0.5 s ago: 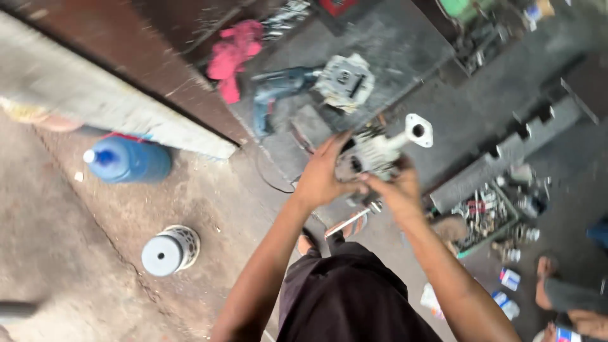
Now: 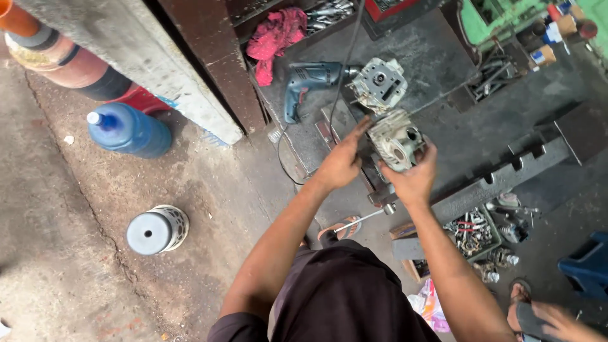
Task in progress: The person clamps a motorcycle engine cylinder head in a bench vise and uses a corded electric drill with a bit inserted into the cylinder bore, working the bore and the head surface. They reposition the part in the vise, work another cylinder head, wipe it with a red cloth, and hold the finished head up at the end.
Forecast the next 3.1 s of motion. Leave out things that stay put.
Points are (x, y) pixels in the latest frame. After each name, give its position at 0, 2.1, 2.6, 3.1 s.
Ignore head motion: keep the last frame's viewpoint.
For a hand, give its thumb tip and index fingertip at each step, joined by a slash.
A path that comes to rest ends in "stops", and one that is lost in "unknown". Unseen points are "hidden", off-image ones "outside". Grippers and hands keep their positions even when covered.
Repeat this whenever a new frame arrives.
silver cylinder head with intake pipe: (397, 141) (353, 195) (383, 202) (374, 215)
right hand: (380, 161)/(416, 135) (345, 241)/(361, 192) (387, 234)/(391, 201) (365, 227)/(369, 219)

